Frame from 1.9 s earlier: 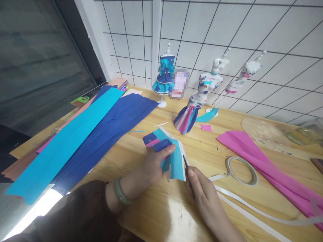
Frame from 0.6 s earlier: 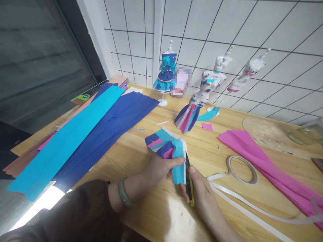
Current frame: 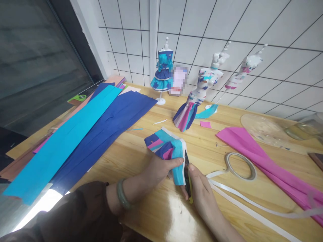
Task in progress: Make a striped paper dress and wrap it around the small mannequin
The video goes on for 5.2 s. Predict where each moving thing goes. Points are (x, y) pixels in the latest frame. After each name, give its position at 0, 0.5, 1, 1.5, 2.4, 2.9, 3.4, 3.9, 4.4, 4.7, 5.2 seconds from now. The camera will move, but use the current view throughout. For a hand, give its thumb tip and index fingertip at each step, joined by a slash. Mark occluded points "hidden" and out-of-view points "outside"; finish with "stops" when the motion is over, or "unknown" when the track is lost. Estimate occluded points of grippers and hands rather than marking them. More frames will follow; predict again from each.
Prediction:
striped paper panel with turquoise band: (170, 148) (170, 148) (171, 148) (171, 148) (172, 148) (172, 149) (175, 157) (171, 161) (169, 161) (168, 162) (169, 165)
left hand: (185, 158)/(179, 153) (185, 159)/(179, 152) (186, 160)/(180, 155) (185, 159)/(181, 155) (185, 160)/(181, 155) (186, 162)/(182, 155) (168, 140)/(174, 139) (169, 152)/(171, 147) (180, 151)/(175, 148) (181, 152)/(175, 148) (181, 157)/(178, 153)
right hand: (191, 164)/(183, 186) (191, 163)/(185, 187) (191, 164)/(185, 185) (192, 164)/(185, 184) (191, 163)/(185, 181) (190, 164)/(185, 179) (193, 164)/(193, 183) (188, 167)/(190, 185) (186, 168)/(190, 186) stops

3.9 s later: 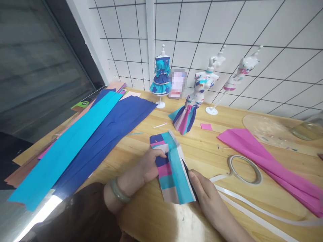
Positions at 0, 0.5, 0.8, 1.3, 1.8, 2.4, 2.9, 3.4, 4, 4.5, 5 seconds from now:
striped paper panel with turquoise band: (171, 165) (169, 165) (168, 166) (169, 169) (170, 170) stops
black and yellow thread snips: (191, 180) (189, 181) (189, 180) (188, 180) (188, 180) (188, 180) (188, 179) (188, 175) (187, 173) (187, 171) (187, 170)
left hand: (169, 156)/(171, 151) (180, 155)/(175, 151) (181, 156)/(175, 152) (181, 161)/(178, 156) (180, 160)/(176, 158) (181, 159)/(175, 158) (181, 160)/(175, 159) stops
right hand: (188, 171)/(192, 190) (187, 173)/(191, 191) (187, 173)/(191, 193) (187, 172)/(190, 193) (188, 171)/(189, 189) (187, 171)/(187, 188) (185, 170)/(185, 186) (186, 170)/(185, 184) (186, 170)/(185, 184) (185, 170)/(187, 186) (186, 170)/(189, 186)

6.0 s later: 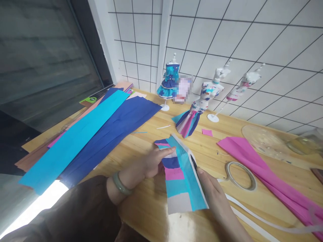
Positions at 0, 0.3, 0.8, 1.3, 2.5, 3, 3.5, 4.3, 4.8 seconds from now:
striped paper panel with turquoise band: (181, 174) (181, 172) (177, 166) (168, 182) (163, 200) (165, 202) (164, 198) (167, 196) (165, 191)
black and yellow thread snips: (195, 168) (198, 172) (200, 180) (199, 190) (200, 175) (192, 179) (192, 176) (192, 175) (195, 176)
left hand: (178, 148)/(180, 153) (179, 151)/(183, 153) (179, 154)/(179, 146) (150, 122)/(160, 130) (165, 159)/(165, 156) (169, 161)/(167, 158) (169, 152)/(165, 154) (170, 176)/(174, 153) (168, 169)/(174, 150)
right hand: (196, 168)/(190, 181) (198, 167)/(185, 174) (189, 180)/(198, 194) (189, 197)/(192, 202) (189, 180)/(189, 181) (177, 184)/(184, 188) (175, 182)/(179, 175) (177, 180)/(178, 170) (181, 182)/(181, 174)

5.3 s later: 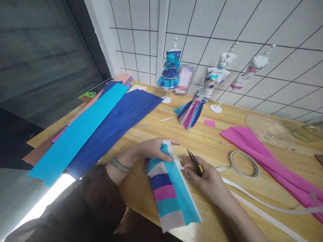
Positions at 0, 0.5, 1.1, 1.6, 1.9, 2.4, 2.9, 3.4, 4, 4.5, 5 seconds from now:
striped paper panel with turquoise band: (171, 184) (166, 178) (167, 177) (168, 172) (168, 171) (167, 171) (168, 171) (168, 170) (167, 172) (168, 174) (167, 175)
black and yellow thread snips: (196, 165) (196, 179) (192, 180) (189, 176) (188, 176) (188, 175) stops
left hand: (174, 163)/(179, 144) (171, 157)/(177, 144) (173, 156)/(178, 143) (173, 152)/(175, 137) (173, 151)/(176, 137) (174, 150)/(177, 137) (177, 152)/(179, 139) (177, 155)/(177, 134) (175, 159)/(177, 135) (177, 158)/(179, 137) (178, 156)/(178, 136)
right hand: (185, 167)/(183, 165) (196, 172)/(192, 185) (188, 166)/(186, 185) (186, 165)/(185, 181) (185, 165)/(181, 180) (185, 164)/(185, 183) (186, 163)/(186, 183) (186, 162)/(187, 182) (185, 163)/(183, 183) (186, 163)/(183, 182) (186, 163)/(187, 184)

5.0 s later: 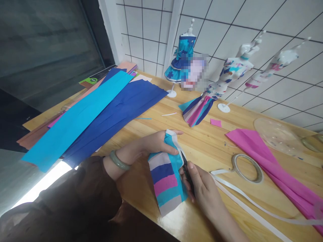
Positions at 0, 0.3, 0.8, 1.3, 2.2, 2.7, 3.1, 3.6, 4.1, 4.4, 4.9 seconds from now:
striped paper panel with turquoise band: (167, 172) (167, 172) (168, 171) (168, 173) (169, 171) (168, 170) (167, 169) (168, 173) (170, 174) (170, 175) (172, 178)
left hand: (181, 154)/(182, 133) (180, 152)/(181, 132) (179, 146)/(179, 128) (179, 145)/(179, 127) (179, 146)/(180, 128) (179, 147)/(179, 127) (178, 145)/(178, 126) (181, 151)/(181, 131) (184, 155)/(182, 132) stops
right hand: (188, 162)/(187, 184) (188, 162)/(181, 178) (188, 161)/(184, 180) (189, 161)/(184, 178) (188, 161)/(186, 178) (187, 161)/(186, 179) (187, 161)/(182, 176) (189, 159)/(189, 184) (189, 159)/(189, 181) (188, 158)/(189, 179) (190, 158)/(191, 179)

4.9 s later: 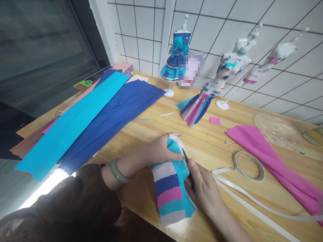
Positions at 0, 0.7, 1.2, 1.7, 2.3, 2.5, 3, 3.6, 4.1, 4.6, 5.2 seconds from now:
striped paper panel with turquoise band: (172, 180) (172, 181) (172, 184) (172, 184) (171, 185) (171, 185) (171, 183) (170, 184) (174, 192) stops
left hand: (185, 158)/(181, 135) (185, 159)/(181, 136) (185, 160)/(181, 136) (181, 148)/(179, 132) (178, 150)/(178, 131) (178, 150)/(179, 130) (178, 148)/(177, 129) (178, 148)/(178, 130) (183, 156)/(182, 135) stops
right hand: (189, 160)/(192, 181) (187, 159)/(192, 180) (188, 160)/(192, 181) (186, 160)/(189, 179) (186, 161)/(191, 183) (186, 161)/(191, 183) (186, 162)/(191, 187) (186, 162)/(192, 188) (188, 159)/(191, 188) (188, 159)/(190, 182) (187, 159)/(191, 180)

